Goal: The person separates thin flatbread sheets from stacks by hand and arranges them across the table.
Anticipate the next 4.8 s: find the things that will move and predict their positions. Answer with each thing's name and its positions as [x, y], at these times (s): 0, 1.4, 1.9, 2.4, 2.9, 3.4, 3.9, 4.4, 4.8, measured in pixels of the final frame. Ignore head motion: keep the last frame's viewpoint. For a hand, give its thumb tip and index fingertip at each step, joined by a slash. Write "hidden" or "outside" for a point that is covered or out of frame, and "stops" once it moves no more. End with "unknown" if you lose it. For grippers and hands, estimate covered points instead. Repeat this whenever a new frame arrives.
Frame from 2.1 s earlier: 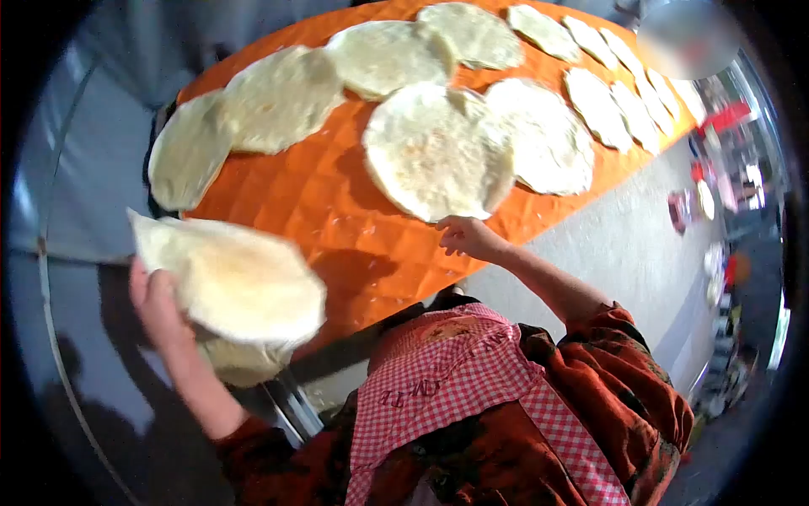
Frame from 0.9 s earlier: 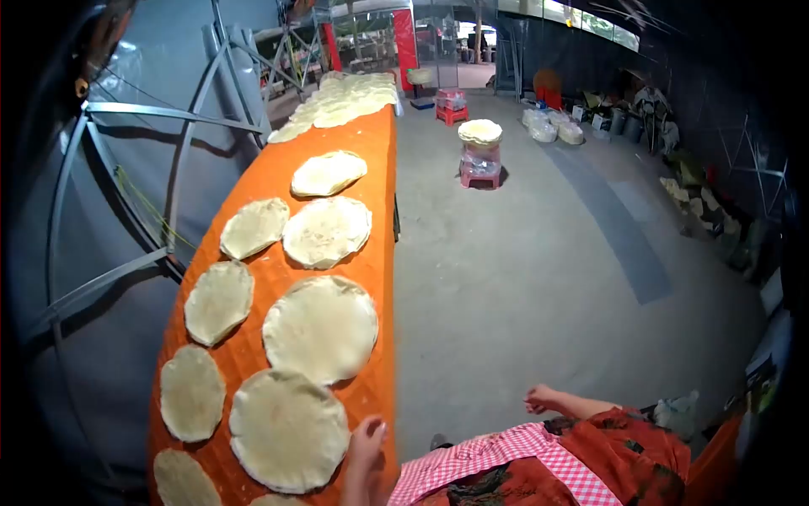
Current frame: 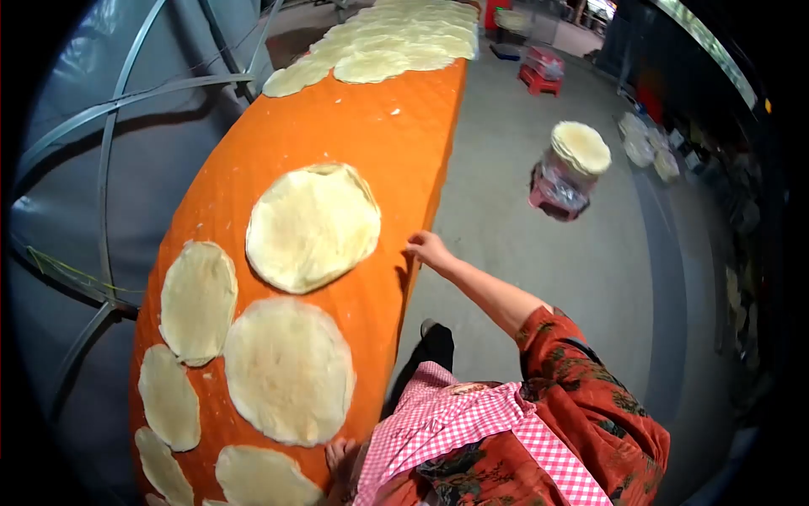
thin round flatbread: [313, 228] [314, 212] [308, 212] [308, 212] [308, 198] [297, 139] [357, 110] stops
thin round flatbread: hidden hidden hidden hidden hidden [328, 229] [312, 208] [311, 212] [268, 158]
left hand: [357, 444]/[348, 436] [305, 267]/[303, 237] [319, 248]/[311, 236] [324, 245]/[318, 237] [330, 236]/[318, 233] [339, 251]/[326, 253] [333, 225]/[312, 226] [329, 223]/[310, 232] [350, 271]/[337, 272]
right hand: [405, 245]/[410, 244] [357, 221]/[329, 214] [339, 221]/[320, 214] [327, 216]/[324, 220] [342, 222]/[322, 216] [319, 112]/[316, 116] [361, 162]/[347, 156] [338, 211]/[328, 212] [279, 117]/[281, 119]

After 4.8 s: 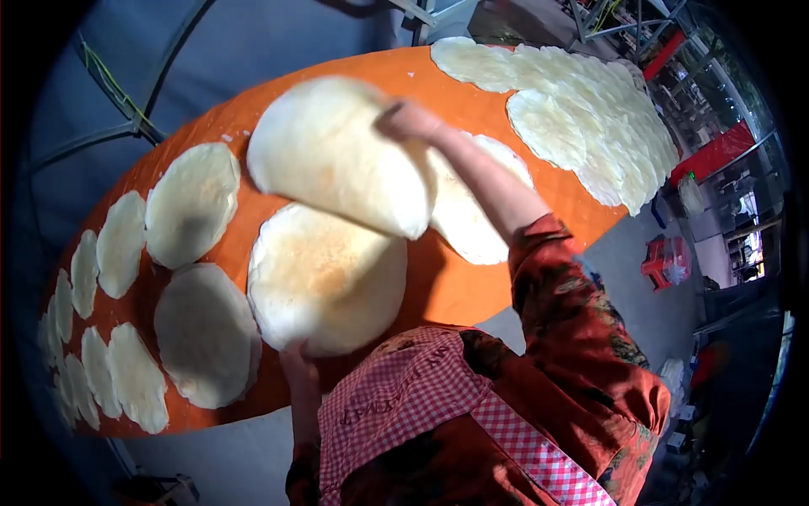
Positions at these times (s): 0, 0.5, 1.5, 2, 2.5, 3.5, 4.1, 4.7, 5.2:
thin round flatbread: [336, 154] [397, 128] stops
thin round flatbread: [326, 278] [322, 265] [324, 259] [327, 263] [324, 97] [372, 73] stops
thin round flatbread: hidden hidden [319, 313] [324, 319] [324, 278] [332, 169] [389, 209] [408, 193] [408, 193]
left hand: [303, 345]/[296, 330] [301, 318]/[289, 301] [305, 319]/[295, 306] [305, 334]/[298, 322] [310, 347]/[303, 334] [289, 336]/[284, 327] [306, 347]/[301, 345] [304, 345]/[296, 341] [303, 342]/[295, 338]
right hand: [378, 128]/[382, 128] [330, 323]/[314, 282] [326, 278]/[328, 275] [332, 248]/[334, 250] [376, 52]/[380, 53] [393, 136]/[387, 130] [437, 208]/[432, 197] [281, 209]/[284, 205] [215, 195]/[221, 194]

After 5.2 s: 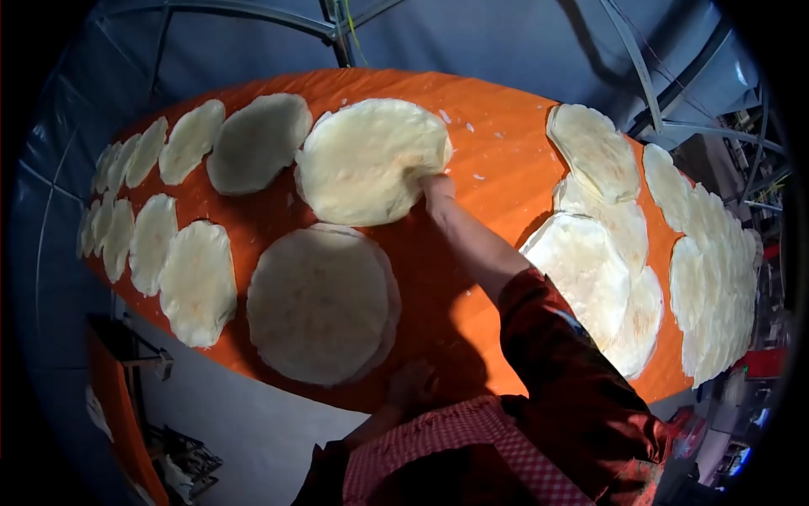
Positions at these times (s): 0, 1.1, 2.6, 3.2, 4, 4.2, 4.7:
thin round flatbread: [373, 161] [359, 318] [558, 205] stops
thin round flatbread: hidden hidden [350, 357] [336, 364] [343, 359] [350, 360] [484, 356]
left hand: [437, 378]/[431, 370] [286, 341]/[314, 327] [315, 349]/[324, 335] [314, 353]/[322, 340] [314, 352]/[316, 334] [302, 345]/[316, 333] [303, 353]/[314, 340]
right hand: [417, 175]/[421, 175] [317, 375]/[324, 345] [363, 364]/[372, 330] [333, 373]/[336, 356] [334, 342]/[337, 330] [334, 346]/[336, 329] [546, 341]/[544, 340]

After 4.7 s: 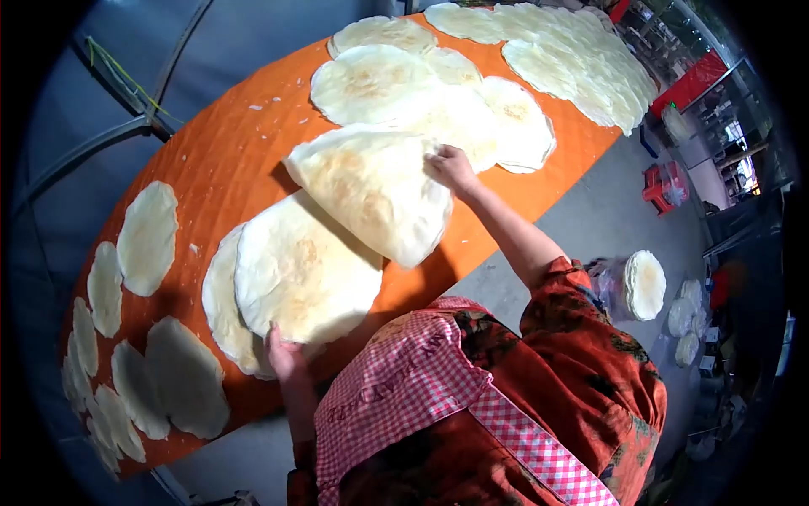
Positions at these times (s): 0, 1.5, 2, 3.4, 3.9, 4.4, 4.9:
thin round flatbread: [373, 190] [480, 193] [480, 193] hidden hidden hidden hidden
thin round flatbread: [307, 269] [309, 249] [308, 248] [491, 181] stops
thin round flatbread: hidden hidden hidden [310, 255] [461, 118] [522, 134] [540, 142]
thin round flatbread: hidden hidden hidden hidden [294, 267] [299, 277] [312, 251]
left hand: [272, 327]/[276, 316] [281, 317]/[278, 304] [284, 314]/[278, 303] [282, 315]/[276, 302] [263, 326]/[266, 316] [292, 349]/[285, 336] [286, 302]/[284, 295]
right hand: [423, 157]/[424, 159] [297, 318]/[293, 300] [280, 309]/[280, 297] [289, 291]/[273, 278] [528, 106]/[527, 109] [578, 133]/[580, 135] [342, 303]/[317, 268]

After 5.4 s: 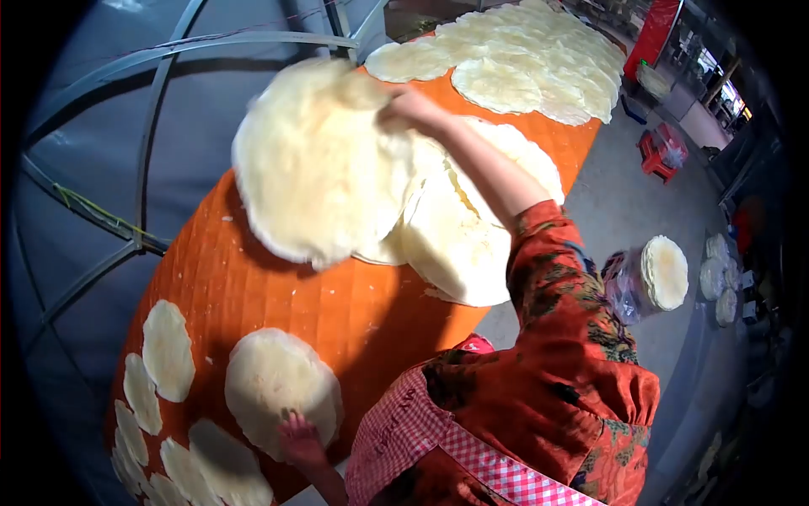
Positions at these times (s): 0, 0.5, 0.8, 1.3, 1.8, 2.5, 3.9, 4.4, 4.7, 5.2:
thin round flatbread: [322, 162] [423, 134] [423, 134] [423, 134] [423, 134] [423, 134] hidden hidden hidden hidden
thin round flatbread: [283, 392] [283, 392] [284, 386] [279, 400] [178, 367] [226, 336] [421, 132] stops
thin round flatbread: hidden hidden hidden hidden hidden [298, 373] [299, 306] [385, 280] [459, 288] [459, 288]
thin round flatbread: hidden hidden hidden hidden hidden hidden [267, 400] [279, 414] [268, 420] [231, 364]
left hand: [279, 435]/[280, 419] [312, 425]/[318, 414] [304, 404]/[311, 394] [270, 469]/[270, 460] [223, 450]/[229, 429] [267, 434]/[276, 422] [257, 450]/[249, 442] [257, 457]/[258, 447] [246, 460]/[247, 453] [229, 458]/[231, 457]
right hand: [383, 121]/[378, 110] [562, 232]/[564, 241] [552, 263]/[550, 269] [305, 377]/[312, 373] [206, 442]/[199, 434] [199, 393]/[199, 388] [331, 286]/[332, 285] [440, 249]/[439, 245] [360, 357]/[352, 336] [244, 345]/[239, 327]

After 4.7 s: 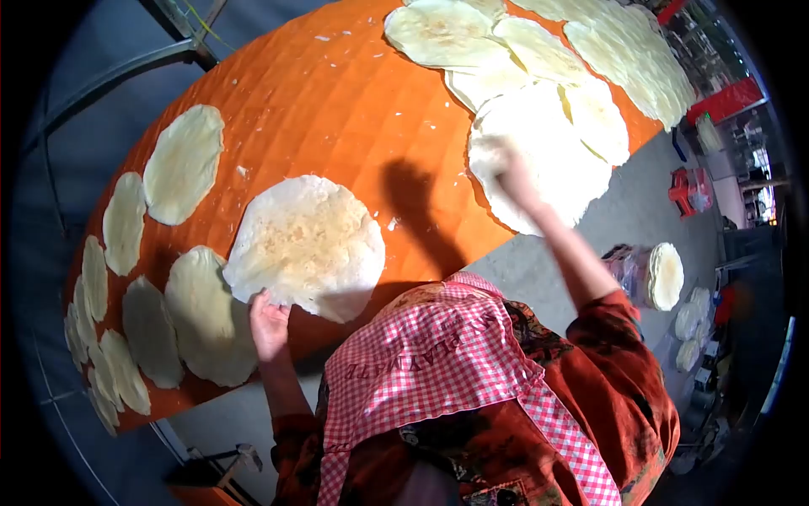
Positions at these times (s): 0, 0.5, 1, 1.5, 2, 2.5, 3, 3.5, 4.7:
thin round flatbread: [306, 247] [339, 131] [453, 110] stops
thin round flatbread: [210, 316] [210, 316] [210, 316] [200, 318] [178, 291] [197, 305] [222, 284] outside [297, 48]
thin round flatbread: hidden hidden hidden hidden hidden hidden hidden [245, 276] [214, 286]
left hand: [264, 293]/[266, 285] [251, 280]/[254, 277] [304, 309]/[293, 305] [283, 335]/[280, 329] [180, 337]/[187, 310] [194, 331]/[211, 304] [236, 326]/[237, 313] [237, 346]/[231, 335] [223, 327]/[224, 322]
right hand: [500, 169]/[498, 147] [400, 97]/[396, 81] [344, 198]/[335, 194] [204, 271]/[210, 264] [205, 346]/[195, 328] [228, 335]/[225, 319] [230, 310]/[233, 304] outside [228, 326]/[233, 315]

